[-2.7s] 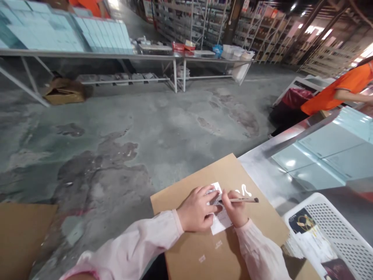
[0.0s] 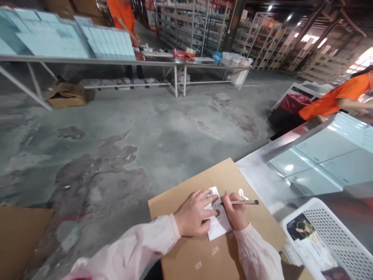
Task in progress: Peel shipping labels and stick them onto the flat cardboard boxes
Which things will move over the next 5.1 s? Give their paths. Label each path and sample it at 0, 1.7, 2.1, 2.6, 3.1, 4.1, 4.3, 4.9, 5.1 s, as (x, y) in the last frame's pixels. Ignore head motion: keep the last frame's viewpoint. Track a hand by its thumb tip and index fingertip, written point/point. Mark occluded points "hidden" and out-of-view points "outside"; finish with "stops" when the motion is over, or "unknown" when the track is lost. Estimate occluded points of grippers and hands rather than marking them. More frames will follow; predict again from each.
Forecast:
pen: (239, 202) (316, 258) (316, 258) hidden hidden hidden hidden hidden hidden
strip of shipping labels: (217, 217) (208, 219) (224, 230) outside outside hidden hidden hidden hidden
left hand: (209, 221)/(219, 216) (202, 215)/(203, 190) (222, 214)/(221, 208) outside outside unknown
right hand: (225, 194)/(226, 206) (319, 261)/(337, 251) (225, 231)/(227, 222) outside unknown

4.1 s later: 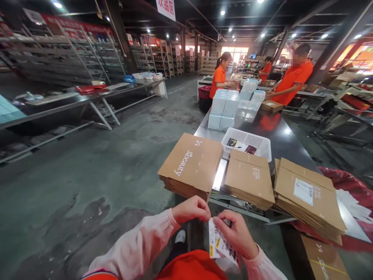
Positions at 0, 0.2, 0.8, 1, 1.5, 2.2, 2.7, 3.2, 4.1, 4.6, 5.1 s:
strip of shipping labels: (224, 243) (221, 242) (213, 236) (211, 234) (217, 202) (203, 226) (193, 215) (176, 211) (164, 188) hidden hidden
flat Sbeauty cardboard box: (191, 162) (191, 162) (191, 162) (191, 162) (191, 162) (191, 162) (191, 162) (191, 162) (191, 162) (199, 161) (243, 172)
shipping label: hidden hidden hidden hidden hidden hidden hidden hidden (191, 163) (202, 168) (243, 177)
label with handwriting: hidden hidden hidden hidden hidden (203, 196) (202, 193) (262, 211) stops
left hand: (209, 219)/(210, 221) (208, 218)/(209, 220) (202, 215)/(203, 217) (203, 217)/(206, 218) (201, 215)/(196, 216) (198, 213)/(199, 214) (191, 209)/(193, 208) (187, 198)/(189, 198) (159, 186)/(164, 184) unknown
right hand: (214, 217)/(215, 225) (212, 216)/(214, 224) (208, 216)/(205, 209) (209, 217)/(204, 215) (220, 178)/(230, 177) (200, 204)/(199, 190) (197, 208)/(186, 204) (187, 198)/(189, 201) (184, 183)/(186, 170) (221, 176)/(229, 173) (193, 195)/(192, 175)

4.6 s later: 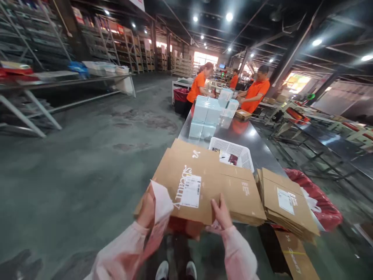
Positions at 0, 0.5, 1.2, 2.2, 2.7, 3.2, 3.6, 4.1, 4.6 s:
strip of shipping labels: hidden hidden (170, 233) (154, 190) (149, 175) (177, 205) (163, 254) (175, 223) (151, 226)
flat Sbeauty cardboard box: (185, 182) (236, 193) (236, 193) (236, 193) (236, 193) hidden hidden hidden hidden
flat Sbeauty cardboard box: hidden (178, 183) (178, 183) (178, 183) (180, 182) (233, 193) (236, 192) stops
shipping label: (190, 191) (236, 198) (236, 198) (236, 198) (236, 198) hidden hidden hidden hidden
shipping label: hidden hidden hidden (181, 194) (173, 188) (236, 201) stops
right hand: (213, 199)/(219, 192) (194, 255)/(184, 214) (173, 214)/(175, 207) (171, 220)/(166, 207) (196, 189)/(199, 188) (232, 195)/(240, 190) (172, 225)/(173, 217) (183, 183)/(185, 183) (172, 218)/(169, 204)

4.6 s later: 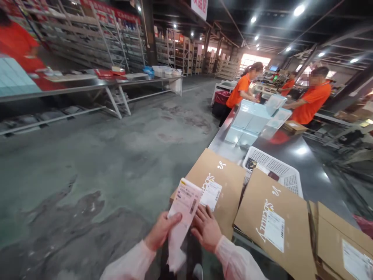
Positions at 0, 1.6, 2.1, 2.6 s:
strip of shipping labels: (182, 218) (213, 246) (202, 239) (168, 270)
shipping label: (210, 195) (268, 217) stops
left hand: (183, 212)/(187, 214) (219, 231)/(220, 228) (205, 211)/(200, 220) (164, 240)/(170, 255)
right hand: (199, 218)/(198, 203) (223, 220)/(222, 207) (205, 212)/(207, 213) (204, 189)/(213, 178)

